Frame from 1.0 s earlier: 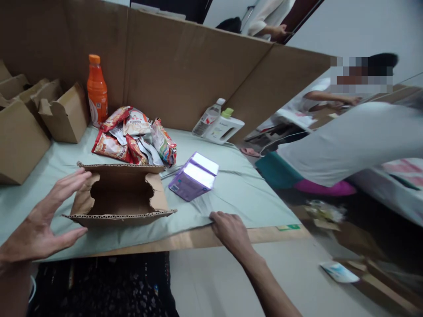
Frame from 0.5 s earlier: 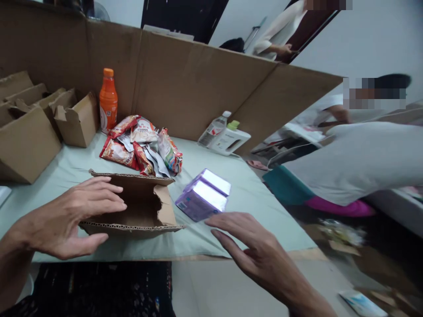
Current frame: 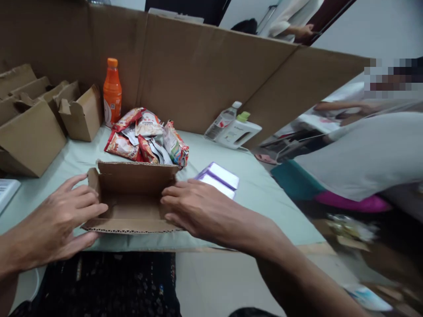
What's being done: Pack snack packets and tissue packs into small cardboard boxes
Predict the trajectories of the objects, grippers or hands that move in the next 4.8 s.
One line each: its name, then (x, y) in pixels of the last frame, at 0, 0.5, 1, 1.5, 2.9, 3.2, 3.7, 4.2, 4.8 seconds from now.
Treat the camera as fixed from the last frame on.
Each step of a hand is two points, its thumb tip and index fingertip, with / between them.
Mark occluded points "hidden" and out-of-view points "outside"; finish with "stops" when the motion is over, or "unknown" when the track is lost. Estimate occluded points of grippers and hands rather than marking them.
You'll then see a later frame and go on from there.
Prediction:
small taped cardboard box: (134, 199) (135, 203) (139, 204) (116, 204) (141, 210) (136, 211) (132, 208) (136, 208) (140, 197)
purple tissue pack: (215, 185) (215, 185) (206, 193) hidden (121, 201) stops
purple tissue pack: (223, 175) (223, 175) (223, 175) hidden (268, 166) (173, 207) (147, 202) (150, 198) (150, 198)
left hand: (96, 222)/(111, 216) (85, 222)/(105, 215) (85, 222)/(105, 219) (86, 223)/(104, 221) (85, 226)/(104, 217) (89, 227)/(106, 218) (88, 227)/(104, 220) (89, 224)/(104, 216) (100, 219)/(108, 202)
right hand: (166, 213)/(172, 216) (218, 199)/(212, 188) (208, 200)/(211, 187) unknown

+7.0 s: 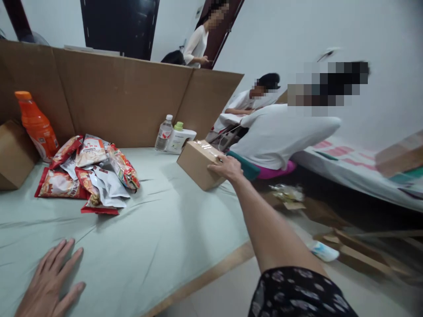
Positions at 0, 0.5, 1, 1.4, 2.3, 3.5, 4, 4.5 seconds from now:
small brown cardboard box: (15, 155) (15, 155) (15, 155) (10, 162) outside (45, 285) (52, 310) (57, 291)
multicolored snack bag: (123, 168) (123, 168) (123, 168) (123, 168) (123, 168) (127, 173) outside (30, 298)
left hand: (78, 279)/(84, 251) (83, 292)/(86, 259) (2, 196)/outside (13, 178)/outside outside outside outside outside
right hand: (207, 165)/(214, 161) (180, 203)/(179, 199) (106, 306)/(95, 299) (110, 305)/(97, 295) (106, 311)/(94, 302) (135, 171)/(136, 173) (68, 251)/(71, 270) (88, 270)/(81, 288)

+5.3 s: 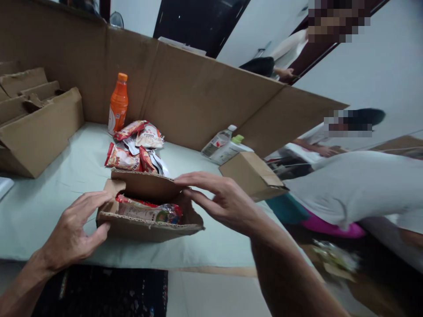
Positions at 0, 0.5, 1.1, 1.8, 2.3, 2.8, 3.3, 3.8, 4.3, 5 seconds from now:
small brown cardboard box: (149, 210) (147, 208) (143, 209) (155, 209) (322, 223) (302, 220) stops
small cardboard box with torn flaps: (43, 132) (43, 132) (43, 132) (43, 132) (43, 132) (43, 132) (34, 135) (39, 134) (89, 185) (127, 200)
silver-white sachet: (157, 163) (157, 163) (157, 163) (157, 163) (157, 163) (157, 163) (157, 163) (157, 163) (157, 163) (169, 161)
silver-white sachet: (162, 165) (162, 165) (162, 165) (162, 165) (162, 165) (162, 165) (162, 165) (162, 165) (162, 165) (174, 162)
left hand: (104, 217)/(115, 199) (112, 219)/(116, 217) (117, 206)/(126, 191) (120, 212)/(131, 194) (122, 208)/(123, 200) (104, 202)/(107, 190) (27, 162)/outside (29, 157)/outside (62, 202)/(27, 160) (83, 215)/(71, 175)
right hand: (185, 189)/(171, 186) (176, 220)/(166, 207) (169, 223)/(161, 201) (181, 244)/(167, 205) (306, 231)/(325, 220) unknown

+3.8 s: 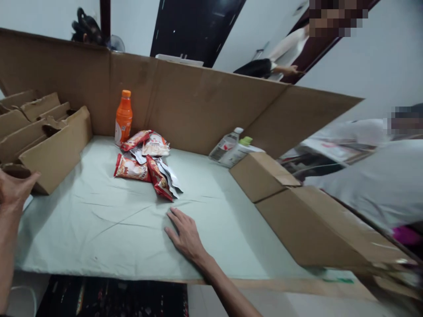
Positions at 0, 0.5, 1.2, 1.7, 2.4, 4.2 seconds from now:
small cardboard box with torn flaps: (56, 151) (103, 196) (139, 210) (150, 213) (150, 219) (168, 218)
red snack packet: (158, 179) (158, 179) (158, 179) (156, 170) (165, 216) (155, 229)
silver-white sachet: (169, 178) (169, 178) (176, 167) (181, 169) (181, 169) (139, 211)
silver-white sachet: (175, 180) (175, 180) (182, 169) (174, 176) stops
left hand: (46, 172)/outside (79, 214)/(47, 175) (98, 226)/(85, 187) (104, 233)/(95, 192) (112, 232)/(106, 189) (122, 242)/(137, 244)
right hand: (167, 227)/(165, 214) (174, 207)/(172, 197) (195, 179)/(187, 174) (156, 176)/(157, 175) (180, 208)/(188, 223) (157, 223)/(150, 224)

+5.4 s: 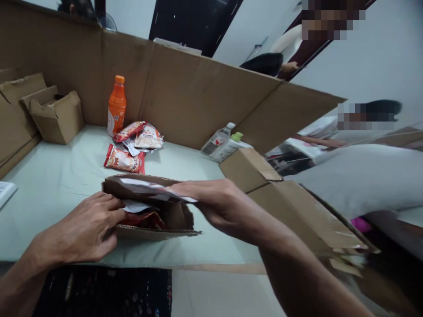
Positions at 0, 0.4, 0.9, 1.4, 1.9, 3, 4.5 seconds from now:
small cardboard box with torn flaps: (151, 211) (145, 211) (143, 209) (141, 208) (158, 210) (242, 164) (221, 150)
silver-white sachet: (201, 180) (133, 201) (143, 199) hidden hidden hidden hidden
short cardboard box: (57, 116) (57, 116) (57, 116) (57, 116) (57, 116) (57, 116) (58, 153)
left hand: (110, 230)/(127, 229) (105, 228)/(127, 215) (113, 212)/(114, 193) (113, 206)/(122, 196) (117, 205)/(124, 190) (126, 210)/(129, 203) (39, 145)/(37, 148)

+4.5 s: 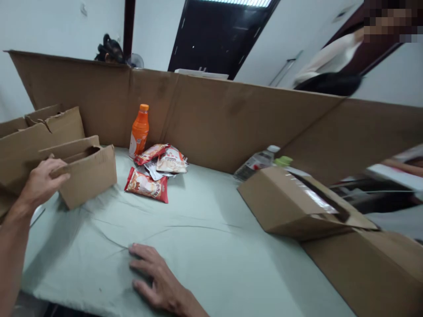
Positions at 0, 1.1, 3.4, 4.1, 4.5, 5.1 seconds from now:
short cardboard box: (85, 173) (157, 258) (155, 256) (150, 247) (157, 243) (167, 247)
red and white snack packet: (147, 185) (146, 185) (198, 219) stops
red snack packet: (151, 154) (151, 154) hidden (152, 236) (141, 246) (167, 265)
left hand: (70, 170)/(68, 171) (114, 265)/(122, 276) (125, 292)/(132, 267) (120, 265)/(127, 259) (115, 260)/(125, 265) (126, 273)/(138, 279)
right hand: (137, 282)/(129, 264) (165, 184)/(166, 183) unknown

